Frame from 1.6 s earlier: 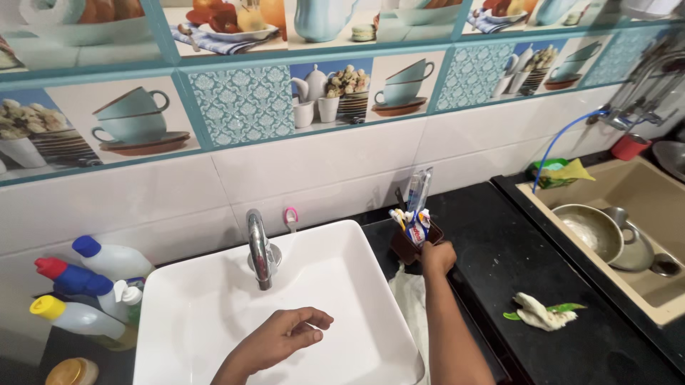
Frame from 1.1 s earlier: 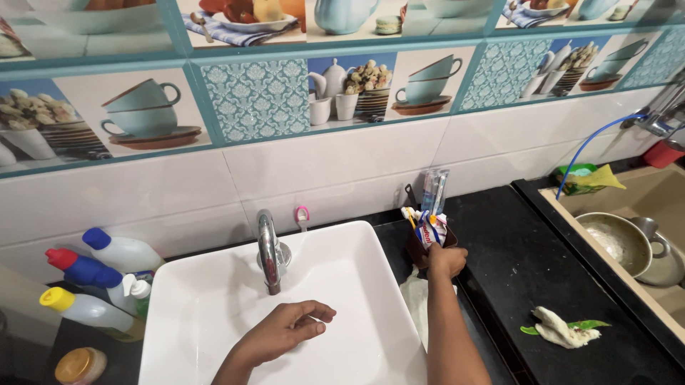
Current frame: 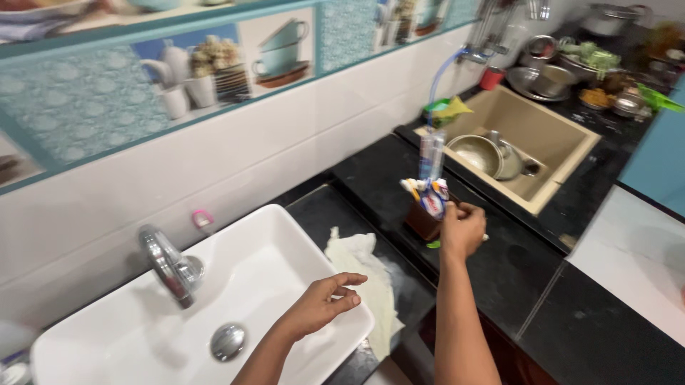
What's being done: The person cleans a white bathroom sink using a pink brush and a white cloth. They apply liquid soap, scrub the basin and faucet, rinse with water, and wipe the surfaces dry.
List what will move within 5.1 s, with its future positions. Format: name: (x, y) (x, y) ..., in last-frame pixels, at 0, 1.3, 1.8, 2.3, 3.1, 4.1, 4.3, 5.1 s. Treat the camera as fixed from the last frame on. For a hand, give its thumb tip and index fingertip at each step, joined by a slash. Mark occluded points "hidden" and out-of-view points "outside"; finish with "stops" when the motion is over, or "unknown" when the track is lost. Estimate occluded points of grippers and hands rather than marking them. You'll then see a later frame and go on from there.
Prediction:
pink scrub brush: hidden outside outside (216, 345) (302, 275) (257, 330) (270, 315) (285, 299)
liquid soap bottle with yellow cap: outside outside outside outside outside outside outside (186, 366)
left hand: (360, 299)/(365, 279) outside outside (142, 360)/(136, 355) (240, 340)/(223, 328) outside outside (215, 341)/(216, 324)
right hand: (452, 201)/(464, 206) outside outside (233, 361)/(224, 358) (310, 294)/(310, 292) (276, 341)/(276, 337) (287, 321)/(286, 310) (300, 309)/(289, 292)

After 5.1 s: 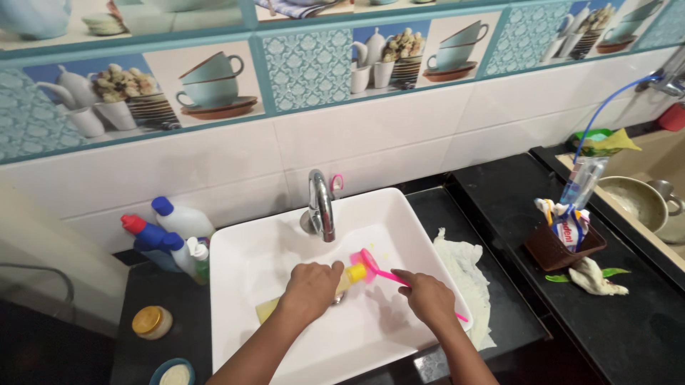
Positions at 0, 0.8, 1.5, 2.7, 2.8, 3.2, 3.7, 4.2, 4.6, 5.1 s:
pink scrub brush: (391, 276) (394, 257) (397, 248) (326, 302) (356, 267) (387, 318) (431, 305) (392, 244) (410, 277) (404, 257)
liquid soap bottle with yellow cap: (308, 294) (215, 287) (153, 275) stops
left hand: (328, 286)/(332, 273) (221, 288)/(193, 266) (165, 269)/(129, 279) (297, 293)/(296, 283) (291, 293)/(292, 284) (301, 299)/(303, 290) (307, 303)/(309, 293) (308, 303)/(310, 293) (312, 299)/(313, 289) (306, 297)/(307, 289)
right hand: (403, 290)/(395, 272) (399, 269)/(401, 266) (400, 264)/(399, 256) (354, 309)/(347, 296) (377, 284)/(367, 264) (411, 333)/(393, 320) (445, 316)/(439, 307) (402, 256)/(400, 237) (413, 295)/(409, 279) (410, 277)/(403, 258)

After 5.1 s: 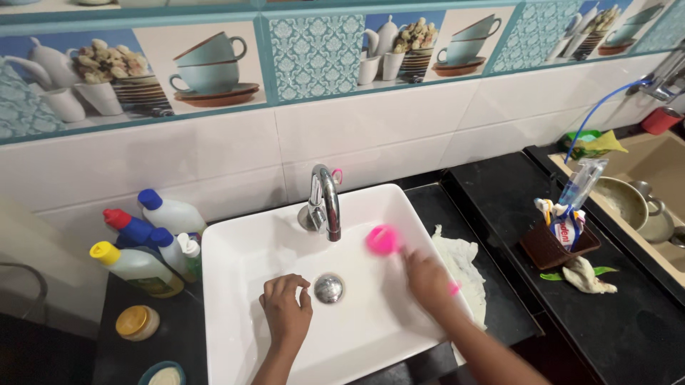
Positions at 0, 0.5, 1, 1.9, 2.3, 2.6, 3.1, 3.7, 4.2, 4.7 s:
pink scrub brush: (401, 251) (426, 258) (377, 260) (296, 270) (282, 337) (410, 299) (291, 315) (344, 302) (370, 290) (352, 275)
left hand: (305, 295)/(306, 287) (292, 301)/(292, 290) (318, 247)/(318, 233) (221, 316)/(222, 308) (212, 329)/(216, 316) (221, 320)/(221, 310) (290, 265)/(287, 250) (300, 233)/(300, 231) stops
right hand: (408, 272)/(400, 253) (431, 273)/(435, 273) (390, 277)/(380, 257) (313, 286)/(299, 268) (308, 346)/(287, 330) (413, 326)/(410, 295) (320, 323)/(299, 309) (374, 313)/(354, 296) (397, 293)/(387, 285) (365, 294)/(354, 276)

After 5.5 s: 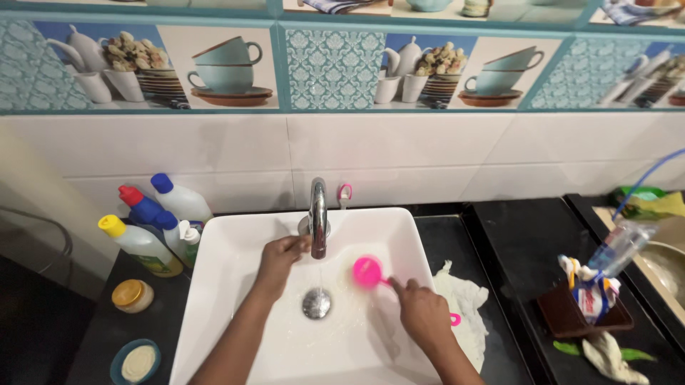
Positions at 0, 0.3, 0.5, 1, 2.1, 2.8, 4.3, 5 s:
pink scrub brush: (387, 283) (349, 296) (338, 315) (280, 269) (245, 363) (250, 258) (273, 243) (215, 237)
left hand: (303, 241)/(308, 239) (225, 285)/(231, 275) (211, 301)/(218, 290) (198, 332)/(202, 320) (151, 311)/(155, 299) (171, 310)/(171, 297) (264, 263)/(261, 244) (212, 259)/(207, 241)
right hand: (410, 297)/(394, 279) (364, 314)/(354, 295) (357, 326)/(356, 309) (288, 283)/(286, 265) (267, 380)/(251, 356) (266, 275)/(259, 252) (426, 312)/(455, 293) (426, 312)/(458, 292)

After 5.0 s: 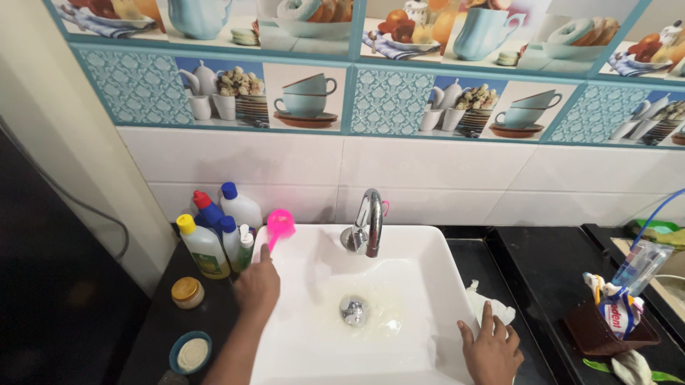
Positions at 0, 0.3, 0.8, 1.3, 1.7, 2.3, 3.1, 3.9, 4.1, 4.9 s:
pink scrub brush: (272, 243) (318, 264) (339, 302) (282, 286) (375, 291) (427, 251) (425, 257) (335, 312) (421, 348) (430, 296)
left hand: (269, 262)/(265, 246) (310, 296)/(306, 271) (335, 318)/(332, 307) (267, 302)/(269, 296) (362, 315)/(368, 297) (413, 278)/(417, 255) (408, 285)/(414, 259) (318, 329)/(323, 313) (397, 367)/(403, 347) (418, 317)/(418, 302)
right hand: (459, 323)/(488, 306) (460, 323)/(489, 307) (462, 323)/(491, 307) (466, 323)/(494, 309) (478, 325)/(503, 316) (493, 327)/(509, 323) (496, 327)/(504, 323) (502, 330)/(505, 326) (511, 334)/(512, 328) (525, 337)/(537, 332)

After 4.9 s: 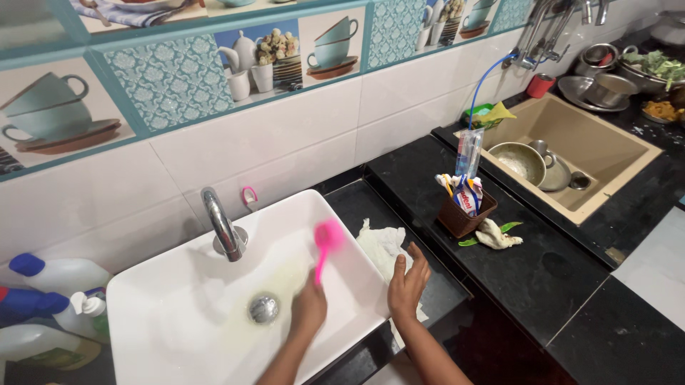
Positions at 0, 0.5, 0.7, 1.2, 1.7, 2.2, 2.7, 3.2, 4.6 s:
pink scrub brush: (322, 258) (307, 248) (325, 296) (362, 302) (321, 264) (284, 331) (266, 298) (292, 248) (272, 220)
left hand: (318, 283)/(314, 268) (307, 269)/(301, 256) (316, 324)/(313, 304) (333, 333)/(349, 299) (307, 297)/(309, 270) (285, 357)/(285, 341) outside/(152, 372) outside outside
right hand: (401, 256)/(411, 245) (400, 259)/(409, 249) (410, 256)/(412, 249) (470, 303)/(463, 298) (394, 286)/(391, 282) (282, 330)/(290, 318) (289, 302)/(277, 295) (321, 250)/(294, 241) (290, 223)/(274, 219)

